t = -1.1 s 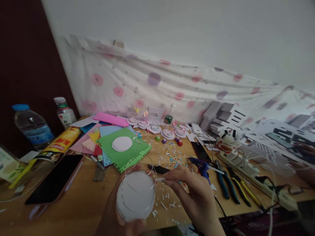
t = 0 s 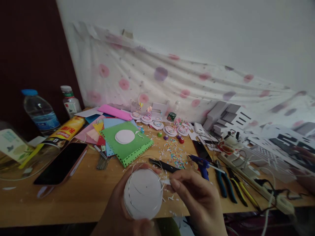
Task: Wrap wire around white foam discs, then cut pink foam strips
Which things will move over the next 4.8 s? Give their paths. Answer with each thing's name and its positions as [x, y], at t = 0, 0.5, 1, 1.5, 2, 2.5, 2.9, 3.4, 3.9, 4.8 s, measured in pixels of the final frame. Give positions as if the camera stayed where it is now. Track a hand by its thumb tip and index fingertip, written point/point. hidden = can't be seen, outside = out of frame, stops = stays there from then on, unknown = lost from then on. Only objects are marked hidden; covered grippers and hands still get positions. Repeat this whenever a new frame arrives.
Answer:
white foam disc with wire loops: [143, 194] [145, 194] [143, 192] [142, 190] [139, 186] [138, 184] [136, 180] [134, 180] [136, 184] [142, 196]
small white foam scrap: [166, 182] [165, 183] [165, 190] [168, 181] [164, 178] [162, 181] [165, 188] [168, 178] [170, 169] [167, 211]
left hand: [152, 215]/[149, 170] [155, 217]/[147, 168] [155, 215]/[143, 165] [154, 211]/[140, 163] [146, 190]/[141, 162] [151, 207]/[138, 162] [144, 210]/[135, 158] [128, 204]/[138, 161] [132, 214]/[140, 160] [133, 234]/[145, 171]
right hand: [171, 181]/[168, 187] [170, 182]/[168, 189] [170, 188]/[167, 198] [174, 173]/[174, 180] [166, 174]/[170, 180] [161, 179]/[167, 183] [160, 180]/[167, 185] [156, 203]/[154, 214] [172, 176]/[171, 179] [171, 210]/[168, 209]

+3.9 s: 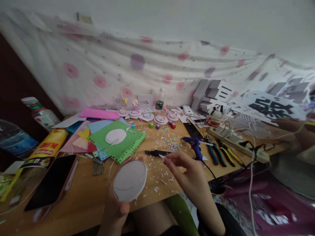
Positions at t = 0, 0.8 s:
white foam disc with wire loops: [130, 181] [140, 188]
small white foam scrap: [162, 157] [161, 197]
left hand: [127, 210]/[132, 157] [137, 224]/[140, 165]
right hand: [164, 163]/[164, 166] [164, 195]/[164, 194]

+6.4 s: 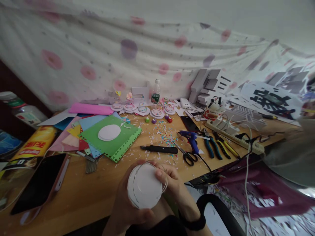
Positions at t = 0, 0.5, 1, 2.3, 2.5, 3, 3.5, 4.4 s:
white foam disc with wire loops: [145, 186] [143, 180] [140, 183] [136, 175] [138, 170] [139, 168] [140, 164] [144, 175]
left hand: [151, 217]/[145, 158] [148, 210]/[143, 157] [138, 213]/[142, 156] unknown
right hand: [155, 170]/[161, 183] [162, 162]/[166, 188] [156, 172]/[161, 190] [142, 162]/[148, 179] [144, 160]/[148, 177] [147, 160]/[149, 180] [153, 155]/[151, 176] [158, 169]/[157, 187]

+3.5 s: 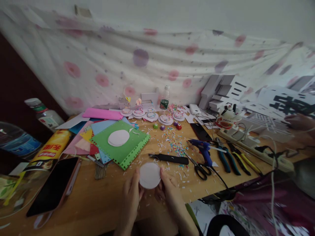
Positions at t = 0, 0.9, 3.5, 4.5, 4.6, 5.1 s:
white foam disc with wire loops: [150, 176] [154, 190] [160, 162] [154, 174] [153, 175] [154, 181]
left hand: [140, 167]/[143, 177] [144, 180]/[143, 202] [136, 164]/[141, 166] [141, 166]/[143, 176] [140, 167]/[143, 178] [136, 171]/[137, 188]
right hand: [163, 167]/[160, 190] [170, 185]/[168, 205] [169, 163]/[167, 177] [161, 178]/[163, 196] [160, 179]/[162, 198] [164, 182]/[166, 200]

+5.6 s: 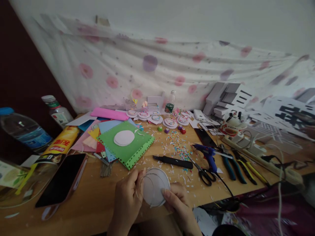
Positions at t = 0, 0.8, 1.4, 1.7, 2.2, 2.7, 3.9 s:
white foam disc with wire loops: [156, 187] [155, 199] [155, 208] [158, 206] [160, 200] [166, 197] [160, 192]
left hand: [143, 173]/[146, 184] [151, 177]/[153, 188] [157, 178]/[152, 194] [158, 177]/[155, 192] [158, 176]/[159, 184] [134, 173]/[136, 198] [147, 177]/[152, 187]
right hand: [164, 189]/[170, 213] [159, 181]/[170, 202] [155, 186]/[168, 206] [158, 181]/[166, 201] [164, 177]/[171, 198] [175, 175]/[179, 197] [177, 175]/[176, 202]

